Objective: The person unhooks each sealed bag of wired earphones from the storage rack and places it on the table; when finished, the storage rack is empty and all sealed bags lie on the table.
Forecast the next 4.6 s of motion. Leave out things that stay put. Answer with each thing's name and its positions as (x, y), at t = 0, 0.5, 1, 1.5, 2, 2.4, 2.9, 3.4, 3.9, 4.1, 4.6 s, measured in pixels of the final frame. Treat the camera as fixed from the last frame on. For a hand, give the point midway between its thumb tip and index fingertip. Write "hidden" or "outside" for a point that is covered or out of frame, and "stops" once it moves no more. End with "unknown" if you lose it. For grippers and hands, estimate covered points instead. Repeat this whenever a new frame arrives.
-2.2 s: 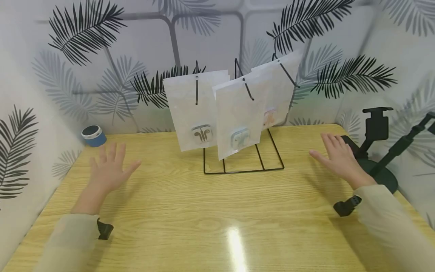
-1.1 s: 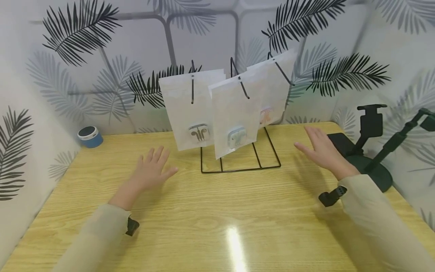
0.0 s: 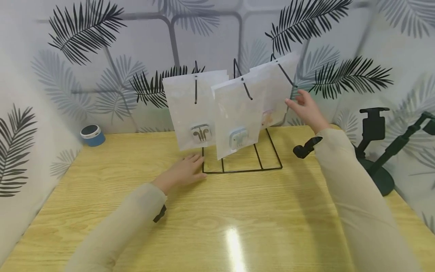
white sealed bag with pink earphones: (275, 91) (274, 91) (275, 92) (278, 97) (283, 103) (287, 108) (294, 114) (301, 121) (307, 125) (311, 127) (324, 132)
right hand: (288, 97) (284, 92) (285, 93) (288, 106) (296, 107) (300, 111) (307, 118) (314, 124) (322, 130) (326, 132) (343, 138)

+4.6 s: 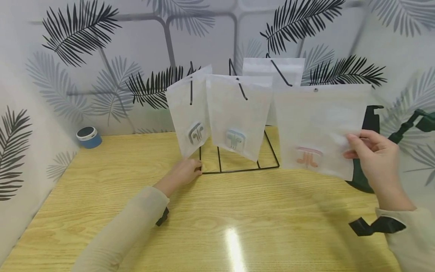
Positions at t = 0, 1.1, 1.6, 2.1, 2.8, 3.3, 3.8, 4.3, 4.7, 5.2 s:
white sealed bag with pink earphones: hidden (335, 145) (321, 146) (311, 148) (303, 150) (301, 150) (299, 150) (295, 151) stops
right hand: (337, 136) (348, 137) (334, 134) unknown

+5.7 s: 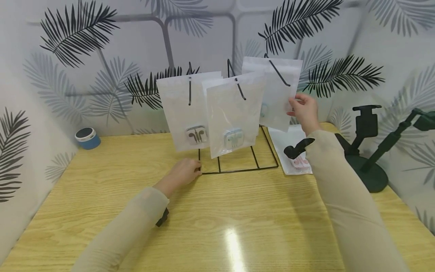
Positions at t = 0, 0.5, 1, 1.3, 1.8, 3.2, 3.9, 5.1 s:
white sealed bag with turquoise earphones: (276, 94) (276, 95) (279, 100) (281, 103) (287, 112) (307, 132) (324, 171) (336, 220)
right hand: (284, 100) (285, 102) (292, 106) (296, 110) (302, 118) (330, 137) (345, 166) (348, 204)

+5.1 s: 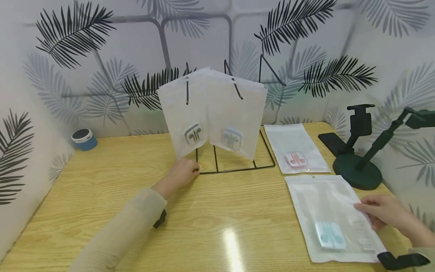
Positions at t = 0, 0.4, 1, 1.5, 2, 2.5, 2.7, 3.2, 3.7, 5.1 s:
white sealed bag with turquoise earphones: (332, 217) (331, 217) (331, 218) (320, 221) stops
white sealed bag with light blue earphones: (235, 116) (235, 116) (235, 116) (235, 116) (235, 116) (235, 116) (235, 116) (235, 116) (235, 116) (241, 123)
left hand: (201, 171) (201, 172) (200, 172) (200, 172) (200, 172) (200, 172) (200, 172) (212, 149) (213, 124) (221, 127)
right hand: (344, 202) (342, 203) (342, 200) (329, 167) (282, 152) (261, 158) (259, 160) (260, 164) stops

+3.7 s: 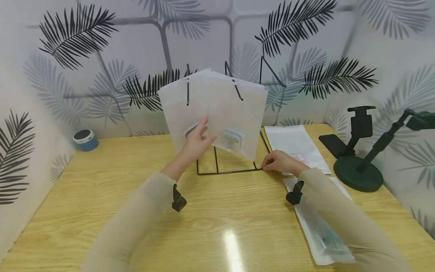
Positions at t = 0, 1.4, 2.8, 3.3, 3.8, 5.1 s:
white sealed bag with light blue earphones: (235, 117) (241, 124) (248, 149) (249, 184) (243, 207) (250, 221)
left hand: (214, 125) (221, 128) (226, 149) (227, 178) (223, 197) (222, 213)

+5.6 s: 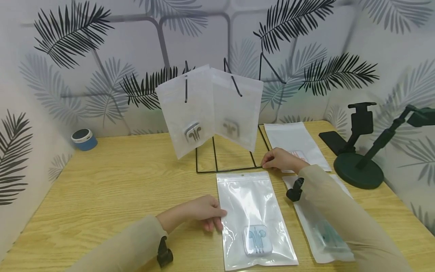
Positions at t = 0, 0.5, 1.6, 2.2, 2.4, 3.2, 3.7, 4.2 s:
left hand: (223, 212) (221, 213) (223, 112) (217, 97) (213, 95) (216, 105) stops

